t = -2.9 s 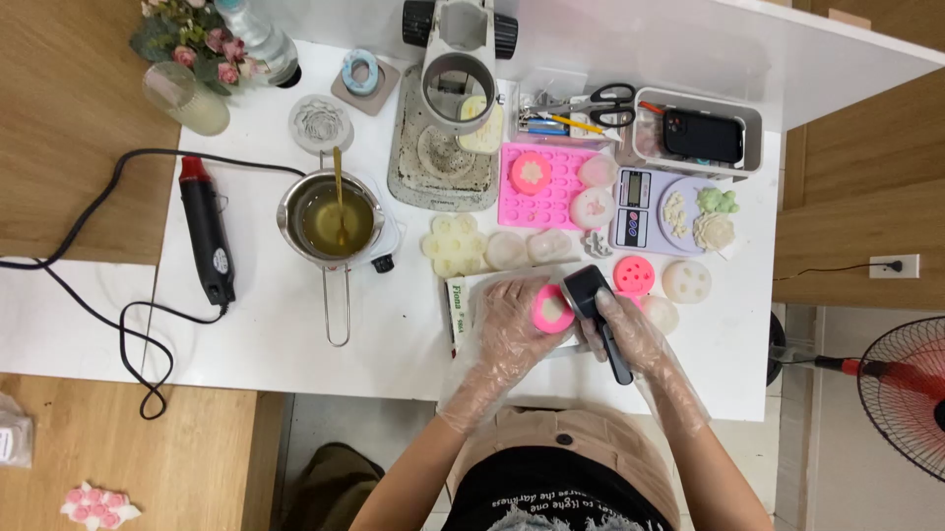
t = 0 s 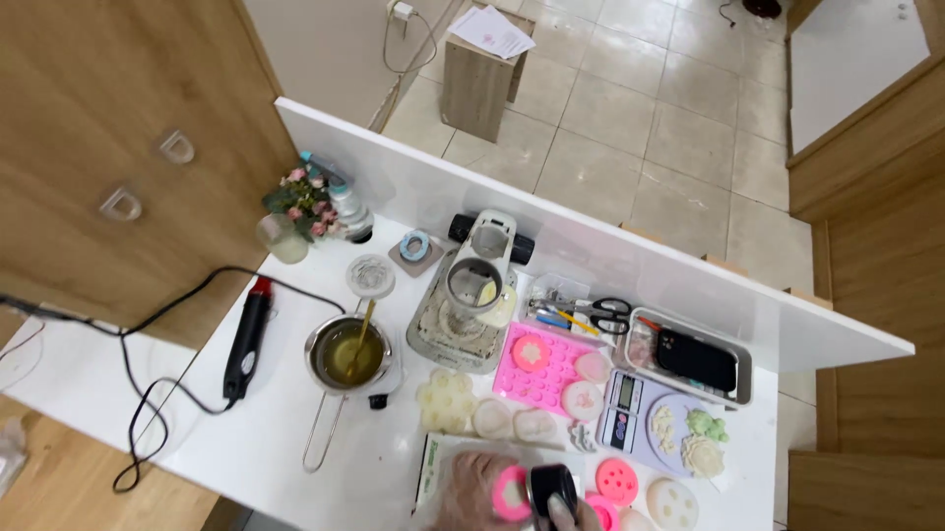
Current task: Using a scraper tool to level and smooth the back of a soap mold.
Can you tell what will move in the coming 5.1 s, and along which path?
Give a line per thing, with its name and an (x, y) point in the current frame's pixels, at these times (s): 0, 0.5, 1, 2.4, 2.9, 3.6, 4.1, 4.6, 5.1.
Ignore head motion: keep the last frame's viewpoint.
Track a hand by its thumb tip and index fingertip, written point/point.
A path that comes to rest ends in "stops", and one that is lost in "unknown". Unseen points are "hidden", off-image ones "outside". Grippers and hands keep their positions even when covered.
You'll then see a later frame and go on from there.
round pink silicone mold with pale filling: (512, 494) (507, 493) (495, 504) (493, 504) (493, 505) (494, 500) (498, 498) (498, 507) (498, 508)
black handheld tool with round head: (554, 500) (547, 517) (540, 519) (537, 521) (540, 527) (539, 521) (545, 518) (542, 520) (542, 513)
left hand: (509, 499)/(507, 462) (523, 516)/(508, 455) (518, 519)/(499, 473) (516, 517)/(497, 473) (516, 515)/(496, 473) (517, 513)/(493, 466) (516, 509)/(495, 464) (522, 520)/(498, 475) (522, 520)/(498, 475)
right hand: (553, 502)/(545, 514) (546, 488)/(535, 522) (524, 498)/(528, 518) (541, 488)/(530, 525) (545, 483)/outside (546, 477)/(531, 527) (552, 471)/(532, 519) (550, 477)/(530, 522) (545, 474)/(529, 512)

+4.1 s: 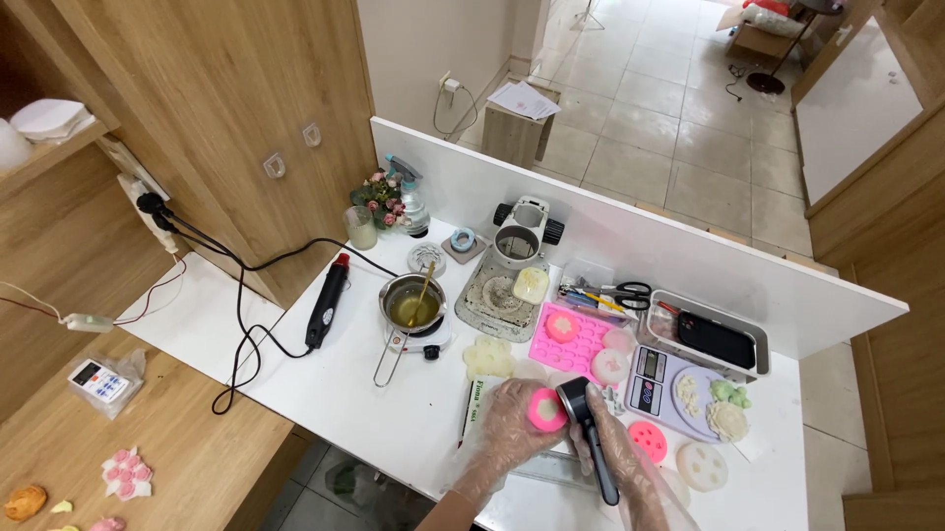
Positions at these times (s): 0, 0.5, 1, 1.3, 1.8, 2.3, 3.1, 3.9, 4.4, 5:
left hand: (563, 430)/(545, 391) (569, 433)/(548, 397) (569, 433)/(548, 396) (571, 434)/(551, 402) (567, 430)/(545, 391) (566, 429)/(545, 390) (569, 428)/(549, 392) (555, 474)/(524, 422) unknown

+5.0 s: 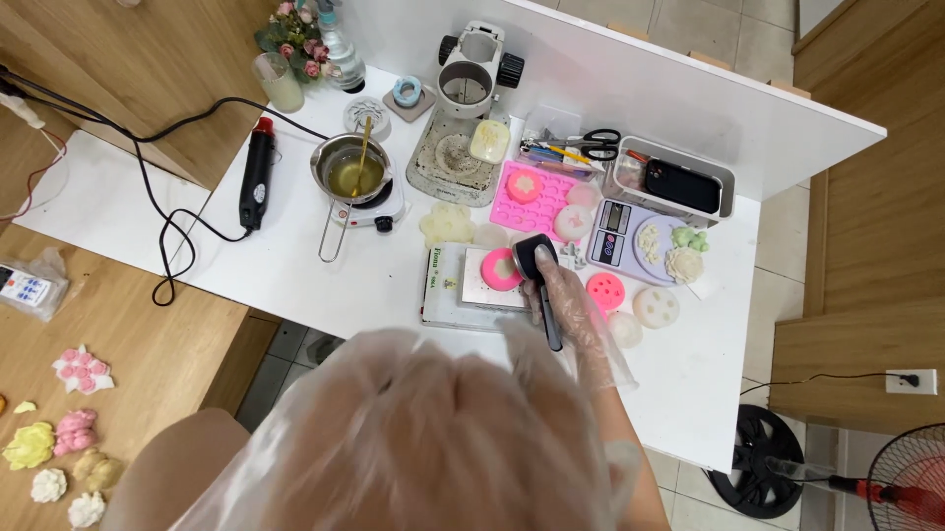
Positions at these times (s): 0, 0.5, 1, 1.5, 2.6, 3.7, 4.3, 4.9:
left hand: (729, 459)/(600, 306) (504, 329)/(473, 239) (523, 294)/(502, 248) (526, 293)/(503, 252) (523, 290)/(489, 235) (522, 283)/(498, 240) stops

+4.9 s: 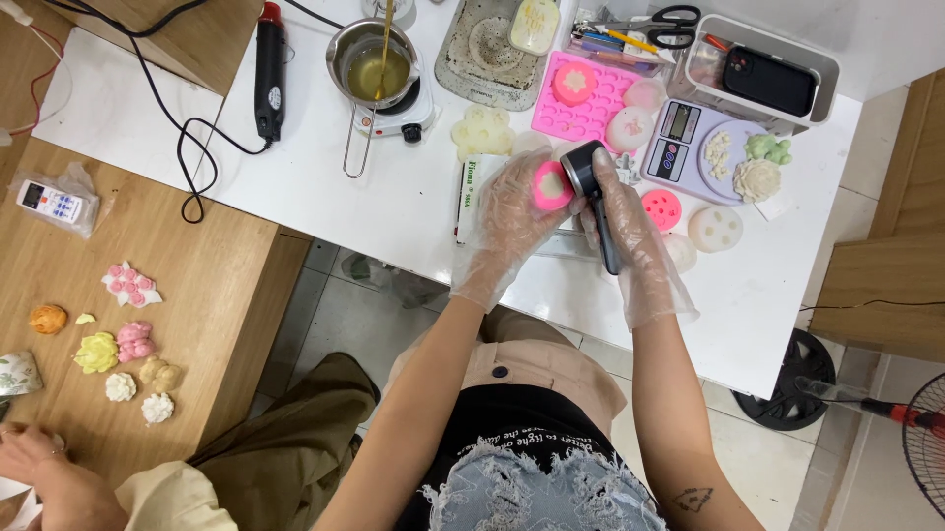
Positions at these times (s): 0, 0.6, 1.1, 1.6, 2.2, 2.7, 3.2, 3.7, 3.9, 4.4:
black handheld tool with round head: (595, 199) (593, 197) (593, 197) (592, 195) (609, 193) (615, 194) (612, 195) (603, 196) stops
left hand: (580, 203)/(547, 149) (579, 202)/(546, 153) (580, 202)/(546, 153) (579, 201)/(546, 152) (572, 208)/(543, 141) (564, 217)/(547, 146) (571, 203)/(528, 161) (582, 201)/(523, 150) (579, 206)/(527, 153) (583, 209)/(536, 152)
right hand: (605, 152)/(581, 208) (607, 147)/(582, 207) (606, 148)/(582, 207) (606, 146)/(581, 205) (634, 139)/(589, 201) (639, 146)/(593, 199) (635, 140)/(589, 193) (621, 145)/(586, 207) (621, 149)/(585, 210) (608, 152)/(583, 214)

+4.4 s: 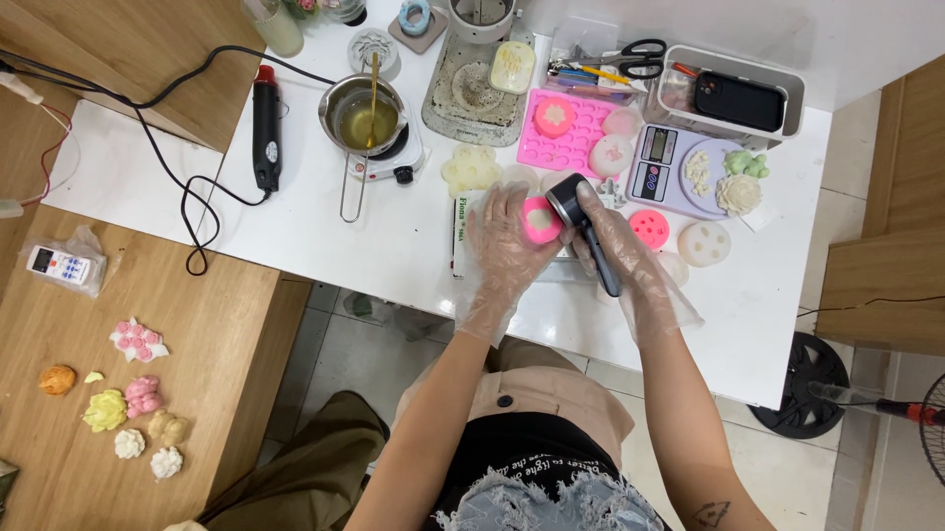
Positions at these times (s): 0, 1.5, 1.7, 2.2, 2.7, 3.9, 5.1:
right hand: (587, 183)/(570, 241) (588, 181)/(574, 239) (588, 180)/(573, 238) (588, 181)/(574, 238) (590, 182)/(572, 240) (604, 174)/(577, 235) (601, 178)/(578, 235)

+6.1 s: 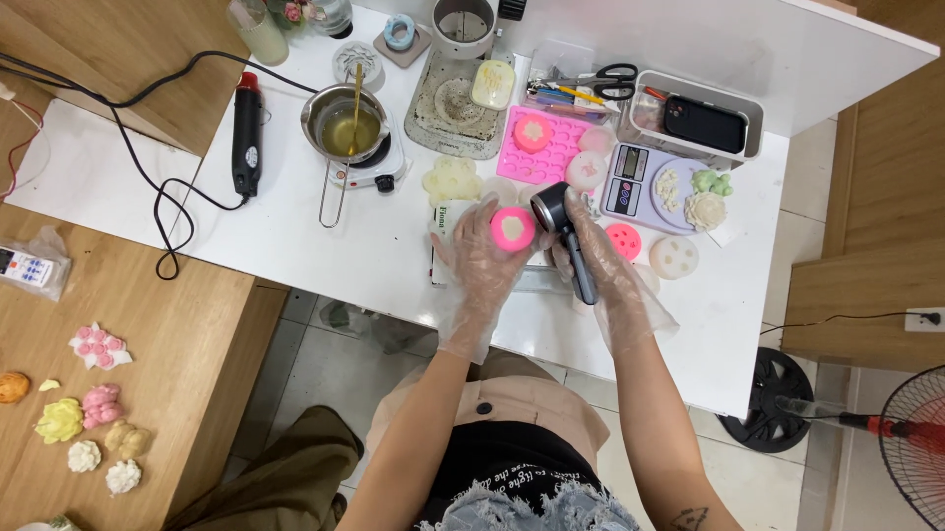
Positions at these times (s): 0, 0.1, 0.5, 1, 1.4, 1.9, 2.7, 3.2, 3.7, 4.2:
black handheld tool with round head: (564, 235) (561, 235) (554, 236) (553, 232) (555, 232) (557, 235) (564, 245) (549, 228) stops
right hand: (576, 190)/(550, 245) (569, 190)/(546, 250) (557, 194)/(542, 251) (550, 195)/(542, 246) (554, 193)/(545, 244) (561, 192)/(544, 252) (585, 209)/(549, 249) (547, 187)/(538, 249) stops

